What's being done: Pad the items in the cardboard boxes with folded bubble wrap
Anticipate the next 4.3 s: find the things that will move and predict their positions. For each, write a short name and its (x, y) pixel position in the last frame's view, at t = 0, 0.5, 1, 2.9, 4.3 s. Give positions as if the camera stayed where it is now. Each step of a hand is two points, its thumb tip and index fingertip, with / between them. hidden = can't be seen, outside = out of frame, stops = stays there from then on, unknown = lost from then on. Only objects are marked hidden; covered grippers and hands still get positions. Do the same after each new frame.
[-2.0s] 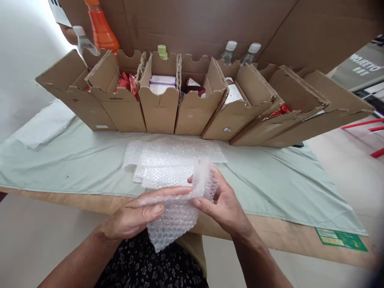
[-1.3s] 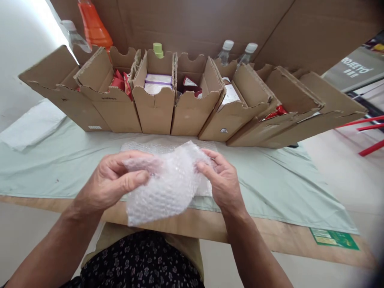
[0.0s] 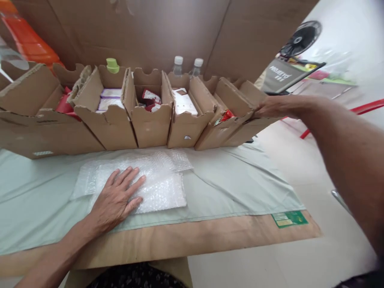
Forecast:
long bubble wrap sheet: hidden hidden (326, 62) (170, 246) (136, 177)
left hand: (139, 195)/(144, 178) (139, 194)/(144, 177) (139, 194)/(143, 175) outside/(109, 250) (110, 206)/(124, 177)

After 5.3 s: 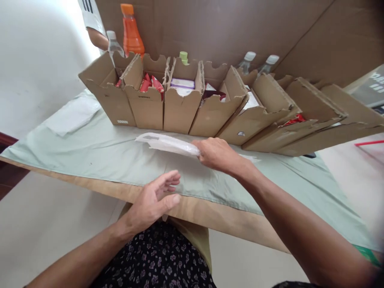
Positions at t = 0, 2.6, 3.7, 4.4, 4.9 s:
stack of bubble wrap sheets: (177, 146) (87, 115) stops
cardboard box with white package: (339, 120) (339, 120) (359, 168) (246, 161) (247, 152)
right hand: (201, 154)/(194, 153) (151, 165)/(146, 165) (378, 183)/(378, 193) outside/(382, 102) (280, 171)/(259, 165)

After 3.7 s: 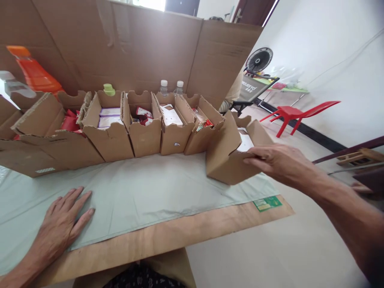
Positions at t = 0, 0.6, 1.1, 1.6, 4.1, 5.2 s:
long bubble wrap sheet: hidden hidden hidden hidden outside (82, 201)
cardboard box with white package: (237, 150) (155, 178) (168, 163) (167, 156) (138, 161) (138, 161)
left hand: (89, 210)/(89, 194) (86, 216)/(89, 192) (142, 202)/(128, 169) (140, 195)/(129, 172) outside/(1, 225) (59, 229)/(68, 215)
right hand: (246, 156)/(249, 162) (200, 123)/(199, 121) (198, 169)/(188, 168) unknown

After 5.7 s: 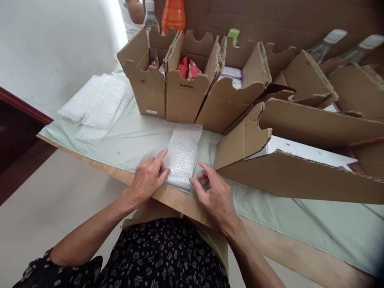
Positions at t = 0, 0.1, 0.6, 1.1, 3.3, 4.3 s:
long bubble wrap sheet: (183, 156) (183, 156) (180, 161) (181, 156) (306, 139) (256, 178)
left hand: (164, 167)/(167, 150) (164, 167)/(168, 150) (167, 180)/(175, 177) (170, 176)/(173, 167) (194, 210)/(207, 205) (194, 198)/(193, 172)
right hand: (192, 177)/(194, 163) (188, 185)/(187, 172) (188, 181)/(180, 180) (187, 177)/(180, 175) (306, 117)/(298, 126) unknown

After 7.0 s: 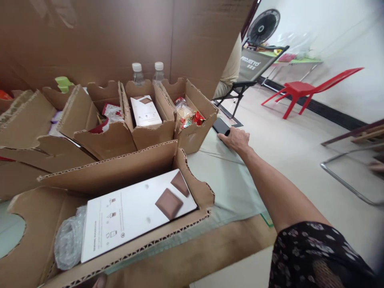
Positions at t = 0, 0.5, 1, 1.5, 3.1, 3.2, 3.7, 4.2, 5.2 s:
cardboard box with white package: (117, 216) (117, 216) (117, 216) (117, 216) hidden (254, 168) (253, 147) (225, 115) (205, 111)
black smartphone: (221, 126) (227, 138) (268, 183) (302, 212) stops
cardboard box with red snack bag: (191, 114) (191, 114) (191, 114) (191, 114) (191, 114) (191, 114) (191, 114) (191, 114) (208, 173)
right hand: (218, 133)/(227, 133) (228, 149)/(237, 143) (266, 197)/(273, 184) (235, 213)/(237, 189) unknown

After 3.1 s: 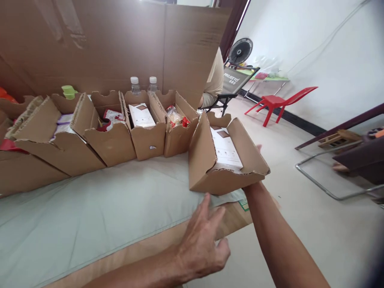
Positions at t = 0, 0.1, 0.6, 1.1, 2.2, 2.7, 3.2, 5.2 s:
cardboard box with white package: hidden (224, 156) (224, 142) (207, 121) (190, 116) (190, 116) (190, 116) hidden
cardboard box with red snack bag: (176, 122) (176, 122) (176, 122) (176, 122) (189, 161) (230, 209) (87, 179) (83, 166)
left hand: (221, 247)/(223, 209) (204, 237)/(212, 207) (199, 196)/(198, 168) (187, 208)/(192, 194) (148, 219)/(155, 200) (169, 210)/(167, 173) (67, 244)/(30, 222) outside

